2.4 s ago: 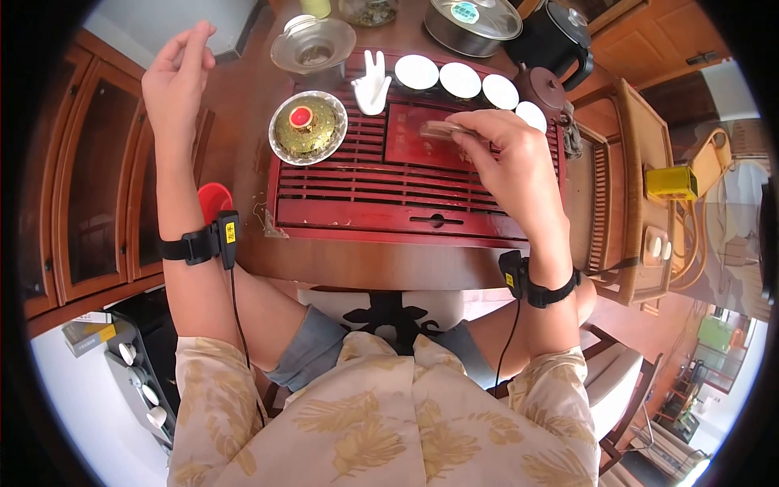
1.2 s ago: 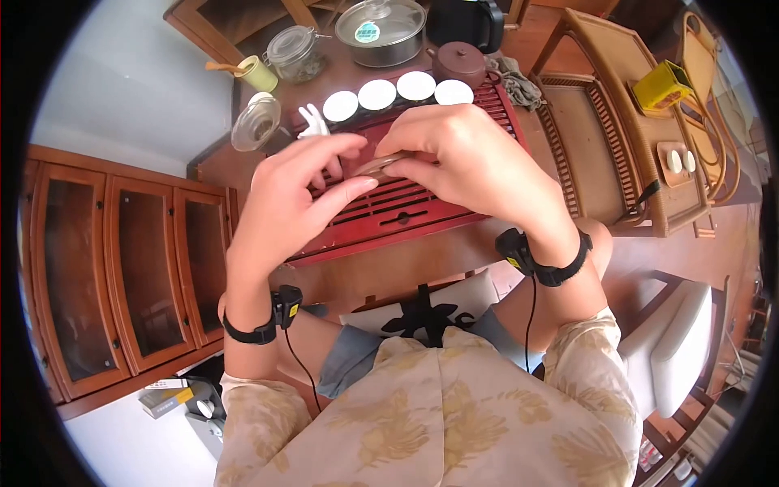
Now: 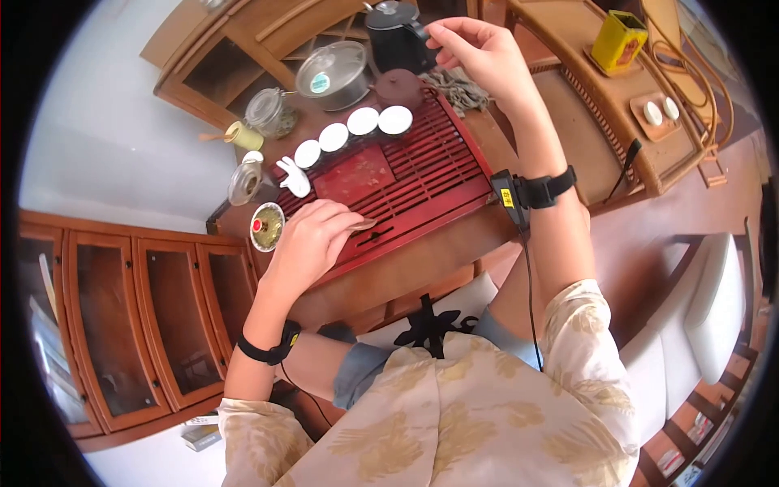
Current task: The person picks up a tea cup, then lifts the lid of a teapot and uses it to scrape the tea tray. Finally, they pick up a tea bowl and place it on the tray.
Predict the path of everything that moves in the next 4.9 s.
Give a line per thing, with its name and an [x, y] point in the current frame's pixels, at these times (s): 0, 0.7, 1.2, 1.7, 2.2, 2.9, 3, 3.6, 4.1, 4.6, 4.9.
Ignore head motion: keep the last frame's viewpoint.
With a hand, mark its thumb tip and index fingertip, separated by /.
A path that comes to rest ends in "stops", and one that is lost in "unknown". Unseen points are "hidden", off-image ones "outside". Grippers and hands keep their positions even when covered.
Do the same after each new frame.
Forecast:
brown clay teapot lid: [360, 224] [459, 183] [473, 177] [470, 190] [449, 202] [358, 207] [365, 211] [321, 230] [281, 270] [307, 255] [325, 245]
left hand: [348, 229]/[361, 217] [434, 183]/[463, 173] [445, 176]/[474, 167] [443, 188]/[473, 179] [420, 201]/[451, 192] [360, 214]/[359, 193] [365, 215]/[362, 194] [324, 232]/[314, 215] [283, 268]/[275, 256] [312, 256]/[306, 242] [325, 244]/[320, 232]
right hand: [432, 34]/[427, 34] [450, 57]/[444, 62] [450, 55]/[443, 56] [459, 52]/[451, 63] stops

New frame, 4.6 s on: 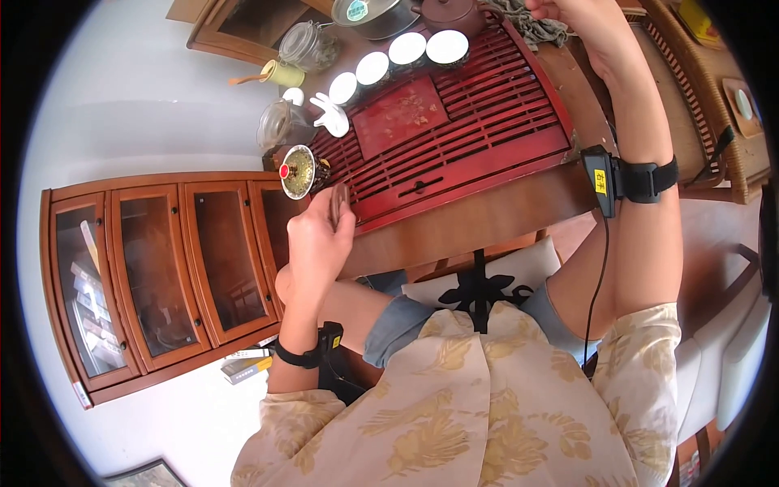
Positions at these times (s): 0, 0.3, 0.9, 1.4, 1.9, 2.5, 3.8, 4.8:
brown clay teapot lid: [340, 205] [359, 194] [339, 206] [341, 205] [380, 188] [355, 194] [390, 173] [398, 165]
left hand: [345, 206]/[339, 189] [359, 194]/[355, 179] [339, 205]/[341, 214] [340, 202]/[343, 210] [380, 187]/[379, 196] [354, 192]/[356, 203] [392, 169]/[389, 182] [401, 159]/[396, 172]

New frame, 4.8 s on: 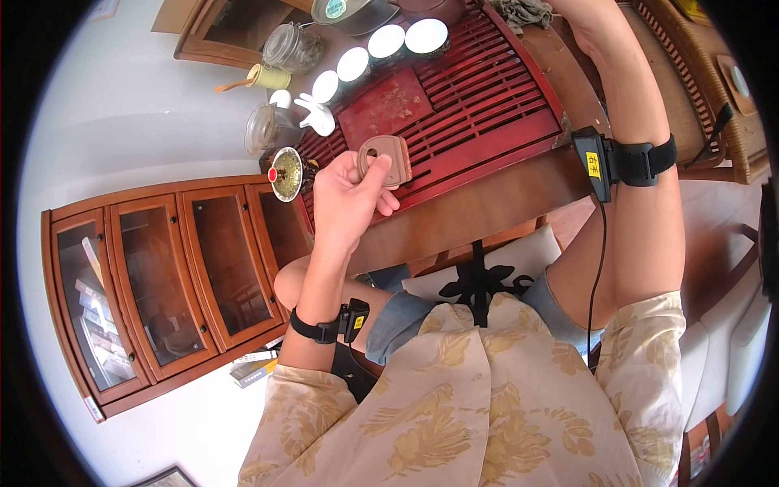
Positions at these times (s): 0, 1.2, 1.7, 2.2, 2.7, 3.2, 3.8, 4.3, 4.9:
brown clay teapot lid: [383, 161] [425, 134] [450, 112] [455, 100] [470, 104] [472, 96] [457, 104] [430, 119] [402, 134]
left hand: [386, 154]/[382, 169] [428, 128]/[425, 142] [451, 106]/[444, 117] [447, 109]/[443, 94] [461, 113]/[460, 99] [462, 103]/[461, 89] [448, 112]/[445, 98] [420, 126]/[417, 112] [394, 140]/[390, 128]

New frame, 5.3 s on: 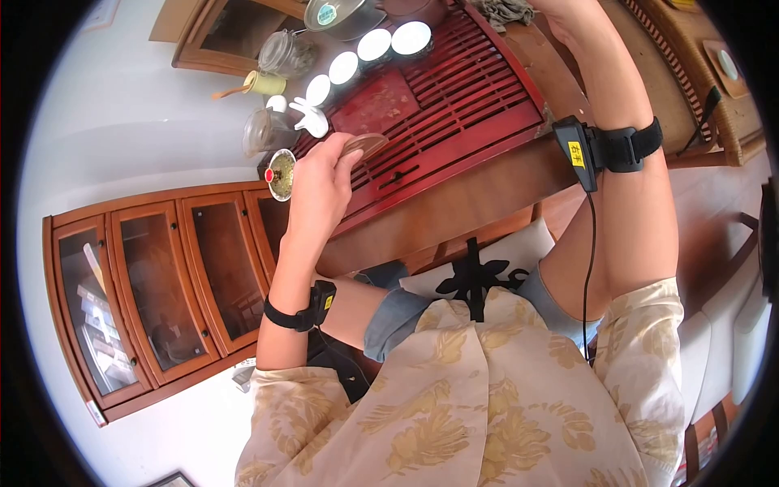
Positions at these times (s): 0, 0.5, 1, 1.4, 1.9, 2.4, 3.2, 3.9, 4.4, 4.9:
brown clay teapot lid: [363, 147] [357, 157] [361, 162] [362, 160] [364, 157] [392, 147] [439, 103] [448, 109] [458, 90] [476, 95]
left hand: [356, 153]/[353, 141] [350, 164]/[348, 153] [352, 169]/[350, 157] [353, 166]/[352, 155] [356, 163]/[356, 151] [383, 152]/[381, 139] [429, 113]/[426, 99] [439, 115]/[434, 109] [447, 101]/[439, 94] [462, 102]/[455, 93]

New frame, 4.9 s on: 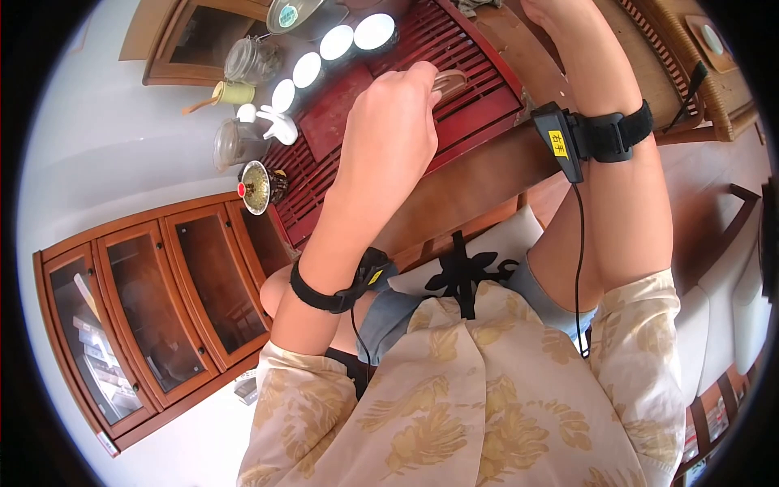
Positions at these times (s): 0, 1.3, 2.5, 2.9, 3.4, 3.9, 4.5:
brown clay teapot lid: [447, 85] [416, 115] hidden [447, 95] [386, 142] [420, 131] [422, 123]
left hand: [433, 94]/[424, 85] [403, 124]/[397, 118] unknown

